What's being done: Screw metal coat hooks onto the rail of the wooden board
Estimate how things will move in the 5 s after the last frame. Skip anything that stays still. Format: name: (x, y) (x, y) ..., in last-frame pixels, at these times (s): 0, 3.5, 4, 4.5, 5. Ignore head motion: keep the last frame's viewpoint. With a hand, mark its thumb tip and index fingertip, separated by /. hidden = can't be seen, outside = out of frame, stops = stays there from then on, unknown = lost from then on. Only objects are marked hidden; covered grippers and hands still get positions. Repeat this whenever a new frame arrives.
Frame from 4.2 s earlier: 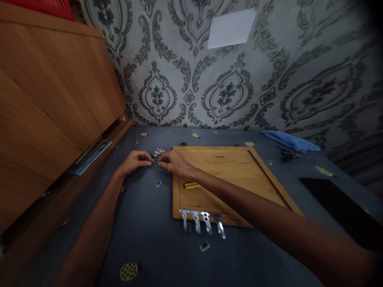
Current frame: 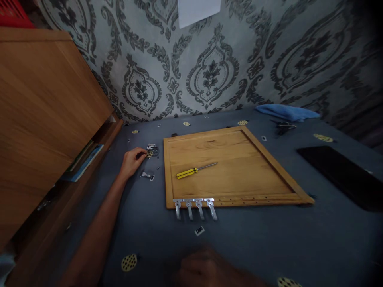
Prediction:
left hand: (147, 155)/(147, 150) (150, 146)/(151, 142) (149, 146)/(150, 143) (150, 150)/(149, 144) (146, 155)/(145, 149)

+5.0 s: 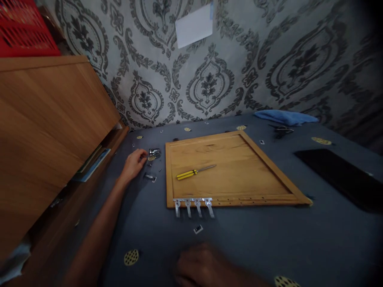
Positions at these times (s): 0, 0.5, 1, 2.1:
left hand: (149, 158)/(148, 153) (153, 164)/(152, 159) (162, 164)/(162, 158) (161, 170)/(161, 166)

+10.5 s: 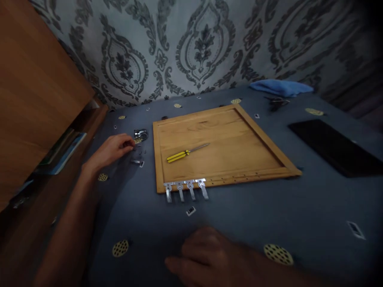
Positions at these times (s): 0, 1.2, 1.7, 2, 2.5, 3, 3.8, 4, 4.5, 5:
silver metal coat hook: (136, 162) (136, 162) (136, 162) (136, 162) (136, 162) (136, 162) (136, 162) (134, 163) (158, 180) (179, 204)
left hand: (133, 147)/(133, 148) (197, 197)/(192, 177) (199, 204)/(196, 185) (196, 201)/(196, 185) (198, 202)/(196, 187) (163, 168)/(165, 162) (135, 163)/(134, 158) (136, 164)/(137, 160) (157, 170)/(156, 176) (179, 188)/(183, 186)
right hand: (181, 269)/(170, 265) (204, 202)/(213, 211) (205, 197)/(208, 206) (205, 197)/(208, 207) (204, 196)/(209, 208) (215, 184)/(210, 184) (184, 230)/(173, 237) (181, 232)/(173, 238) (192, 214)/(180, 197) (185, 222)/(181, 222)

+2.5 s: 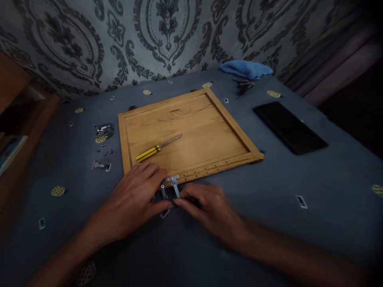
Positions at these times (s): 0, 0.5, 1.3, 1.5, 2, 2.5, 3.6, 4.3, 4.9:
silver metal coat hook: (99, 165) (100, 165) (102, 165) (99, 167) (120, 189) (145, 215) (189, 188) (188, 182) (189, 183)
left hand: (171, 201)/(169, 185) (129, 171)/(132, 162) (101, 167)/(101, 160) (103, 168)/(104, 162) (118, 178)/(119, 183) (143, 198)/(150, 191) (140, 185)/(146, 180) (159, 194)/(163, 187) (188, 197)/(185, 183)
right hand: (176, 195)/(183, 206) (185, 183)/(180, 183) (148, 249)/(138, 258) (147, 251)/(141, 255) (161, 222)/(146, 207) (153, 235)/(149, 234) (189, 207)/(189, 214) (188, 196)/(192, 204) (191, 195)/(194, 205)

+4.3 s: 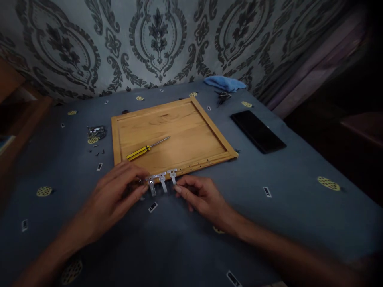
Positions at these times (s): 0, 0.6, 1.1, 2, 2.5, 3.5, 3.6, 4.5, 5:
left hand: (146, 186)/(150, 180) (174, 190)/(171, 178) (175, 188)/(171, 178) (173, 187)/(174, 175) (172, 186)/(174, 173) (173, 184)/(175, 172) (173, 184)/(175, 171) (169, 189)/(170, 168) (174, 186)/(171, 174)
right hand: (173, 188)/(177, 196) (175, 187)/(178, 197) (177, 185)/(181, 196) (185, 183)/(175, 180) (185, 183)/(174, 177) (185, 184)/(175, 181) (185, 183)/(175, 181) (185, 186)/(173, 183) (182, 188)/(173, 183)

